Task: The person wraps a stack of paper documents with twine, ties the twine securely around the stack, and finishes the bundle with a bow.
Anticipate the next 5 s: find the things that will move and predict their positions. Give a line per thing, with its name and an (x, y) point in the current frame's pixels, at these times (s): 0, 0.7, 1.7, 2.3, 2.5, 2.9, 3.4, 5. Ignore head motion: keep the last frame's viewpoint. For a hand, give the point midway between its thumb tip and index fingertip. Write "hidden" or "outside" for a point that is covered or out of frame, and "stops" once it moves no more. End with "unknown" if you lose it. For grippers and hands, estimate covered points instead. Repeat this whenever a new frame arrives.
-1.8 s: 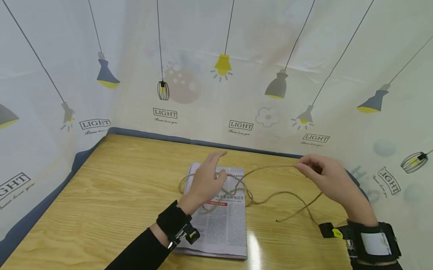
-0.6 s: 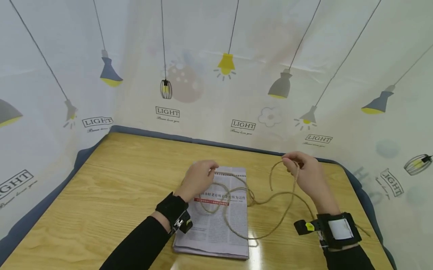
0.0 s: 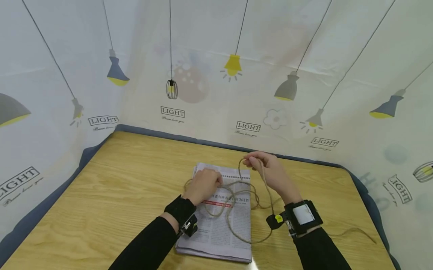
length of brown twine: (240, 192) (232, 195) (233, 199) (234, 197) (234, 196) (232, 197) (229, 197) (233, 192)
left hand: (221, 180) (223, 174) (225, 172) (222, 176) (218, 179) (196, 183) (141, 201) (142, 211)
right hand: (245, 158) (226, 170) (245, 175) (263, 203) (265, 201) (270, 198) (280, 195) (265, 186)

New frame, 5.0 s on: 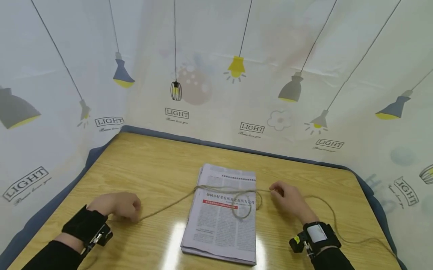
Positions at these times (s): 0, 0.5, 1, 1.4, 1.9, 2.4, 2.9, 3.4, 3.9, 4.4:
stack of folded newspapers: (222, 214) (222, 214) (222, 214) (225, 214) (226, 213) (231, 204) (232, 200) (233, 200) (234, 198) (234, 196)
length of brown twine: (237, 193) (241, 190) (239, 190) (237, 186) (238, 184) (253, 191) (252, 197) (248, 195) stops
left hand: (147, 210) (194, 194) (190, 212) (189, 227) (197, 220) (190, 187) (195, 169) (186, 185) (204, 201) (200, 193)
right hand: (269, 187) (257, 190) (264, 186) (260, 179) (256, 179) (272, 195) (272, 208) (271, 203) stops

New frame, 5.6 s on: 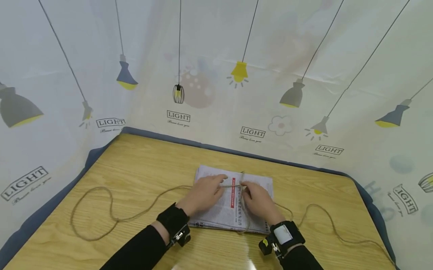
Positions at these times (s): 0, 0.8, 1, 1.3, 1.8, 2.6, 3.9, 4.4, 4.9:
length of brown twine: (241, 187) (238, 193) (237, 193) (239, 195) (237, 197) (237, 199) (236, 205) (238, 206) (242, 203)
left hand: (225, 180) (238, 188) (238, 189) (234, 188) (212, 190) (207, 188) (198, 190) (199, 188) (201, 187)
right hand: (241, 185) (238, 190) (237, 192) (239, 194) (250, 198) (261, 202) (261, 200) (263, 196) (267, 194)

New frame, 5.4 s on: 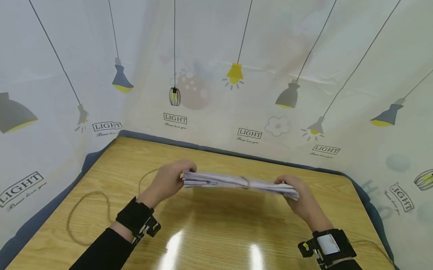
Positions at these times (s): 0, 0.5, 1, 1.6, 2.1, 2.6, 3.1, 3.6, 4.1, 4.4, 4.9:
stack of folded newspapers: (240, 184) (230, 212) (230, 211) (228, 205) (229, 201) (229, 201) (229, 201) (221, 202) stops
length of brown twine: (246, 183) (236, 212) (236, 211) (235, 206) (234, 202) (234, 202) (234, 202) (227, 203) (223, 203) stops
left hand: (197, 175) (194, 197) (202, 207) (202, 208) (200, 208) (178, 189) (164, 172) (167, 157) (182, 145) (195, 145) (216, 156)
right hand: (273, 187) (269, 208) (263, 208) (254, 219) (258, 213) (274, 204) (268, 200) (262, 201) (262, 194) (259, 188) (238, 174)

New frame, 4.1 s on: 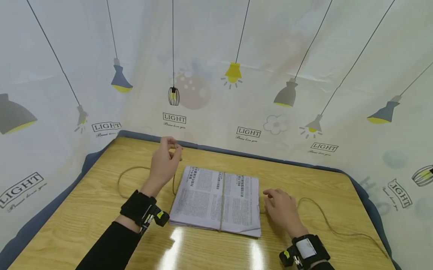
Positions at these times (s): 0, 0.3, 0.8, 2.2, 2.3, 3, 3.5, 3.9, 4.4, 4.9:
length of brown twine: (223, 201) (222, 201) (222, 201) (238, 170) (238, 174) (236, 184) (237, 193) (238, 192) (237, 192) (252, 188)
left hand: (182, 144) (194, 145) (216, 154) (216, 174) (215, 179) (217, 188) (215, 191) (216, 189) (219, 187) (248, 179)
right hand: (262, 192) (258, 186) (237, 172) (298, 151) (307, 151) (336, 153) (312, 186) (302, 196) (301, 201) (279, 185)

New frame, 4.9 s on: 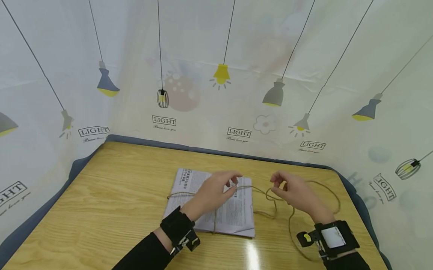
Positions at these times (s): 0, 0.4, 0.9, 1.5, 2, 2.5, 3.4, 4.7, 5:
length of brown twine: (244, 187) (251, 191) (252, 190) (241, 187) (237, 187) (236, 188) (227, 193) (217, 197) (217, 197)
left hand: (239, 180) (253, 177) (252, 178) (224, 171) (214, 174) (214, 176) (221, 171) (208, 190) (212, 188)
right hand: (269, 184) (253, 183) (253, 183) (284, 183) (292, 177) (273, 171) (238, 167) (219, 198) (219, 197)

